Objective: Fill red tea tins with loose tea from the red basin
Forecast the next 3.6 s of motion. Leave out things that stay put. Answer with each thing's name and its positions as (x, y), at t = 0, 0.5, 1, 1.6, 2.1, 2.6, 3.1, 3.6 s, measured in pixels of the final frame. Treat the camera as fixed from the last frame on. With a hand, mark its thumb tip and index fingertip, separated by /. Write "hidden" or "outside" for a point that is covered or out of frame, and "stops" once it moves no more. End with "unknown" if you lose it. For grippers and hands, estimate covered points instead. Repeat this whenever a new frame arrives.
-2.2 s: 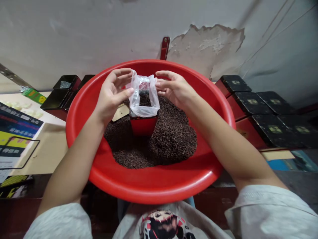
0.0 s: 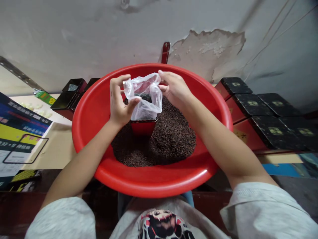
clear plastic liner bag: (144, 96) (145, 93) (145, 99) (145, 93) (145, 96) (140, 106) (140, 110) (137, 103)
right hand: (153, 74)/(156, 78) (154, 110)/(152, 103) (146, 103)/(145, 104) (149, 89)/(154, 91) (147, 88)/(146, 87) (142, 109)/(138, 100) (139, 99)/(142, 102) (143, 110)/(138, 105)

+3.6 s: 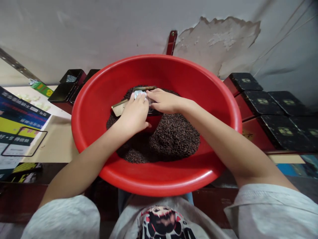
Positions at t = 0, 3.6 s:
red tea tin: (152, 119) (145, 118)
black tin lid with gold emblem: (120, 108) (146, 97)
right hand: (147, 105)/(141, 100) (151, 90)/(155, 82)

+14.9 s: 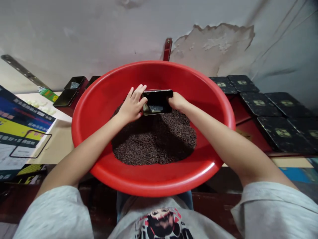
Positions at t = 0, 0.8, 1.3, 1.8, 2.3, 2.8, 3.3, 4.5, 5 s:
red tea tin: (158, 102) (145, 104) (149, 101) (143, 104) (144, 104) (146, 101) (158, 95) (155, 105) (152, 107)
black tin lid with gold emblem: hidden hidden hidden hidden hidden (156, 114) (155, 104) (120, 112) (120, 112)
left hand: (145, 113)/(149, 105) (146, 121)/(150, 113) (151, 121)/(150, 115) (146, 121)/(145, 113) (143, 116)/(148, 114) (147, 116)/(154, 115) (140, 110)/(147, 108) (143, 108)/(146, 98) (141, 106)/(146, 100)
right hand: (167, 100)/(162, 99) (154, 118)/(157, 103) (158, 107)/(155, 107) (151, 117)/(151, 111) (154, 117)/(149, 111) (161, 106)/(155, 106) (173, 94)/(172, 87) (146, 110)/(143, 104) (160, 115)/(159, 115)

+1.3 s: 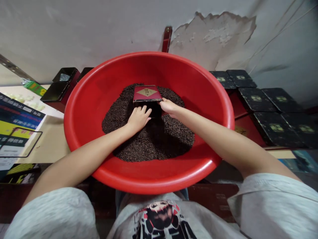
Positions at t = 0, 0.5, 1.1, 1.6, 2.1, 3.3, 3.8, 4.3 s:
red tea tin: (147, 96) (141, 99) (142, 99) (145, 96) (157, 89) (155, 100) (152, 103) (155, 99)
black tin lid with gold emblem: hidden hidden hidden (155, 110) (155, 99) (117, 108) stops
clear plastic liner bag: hidden hidden hidden hidden hidden hidden (149, 107) (158, 104)
left hand: (149, 117)/(149, 111) (144, 117)/(143, 108) (141, 112)/(146, 110) (146, 112)/(153, 111) (140, 106)/(147, 103) (141, 104)/(145, 93) (140, 102)/(145, 95) (138, 102)/(140, 107)
right hand: (157, 103)/(153, 102) (149, 113)/(149, 106) (152, 113)/(148, 107) (160, 102)/(154, 101) (172, 89)/(172, 81) (145, 105)/(142, 99) (160, 111)/(159, 111) (167, 87)/(170, 90)

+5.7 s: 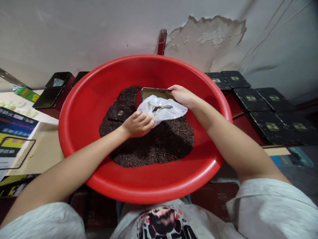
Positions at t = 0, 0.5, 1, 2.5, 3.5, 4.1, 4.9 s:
red tea tin: (153, 100) (153, 92) (150, 93) (153, 109) (147, 97) (150, 111) (147, 109)
clear plastic liner bag: (161, 109) (155, 102) (151, 104) (152, 105) (145, 86) (147, 92) (143, 87)
left hand: (153, 124)/(150, 122) (151, 116)/(148, 117) (134, 102)/(129, 103) (137, 100)/(141, 106) (123, 95)/(125, 96) (131, 104)/(130, 99) (130, 95)/(125, 103)
right hand: (166, 92)/(166, 93) (158, 88)/(163, 81) (164, 99)/(163, 95) (165, 92)/(164, 97) (163, 88)/(167, 89) (169, 94)/(165, 88) (158, 96)/(164, 87)

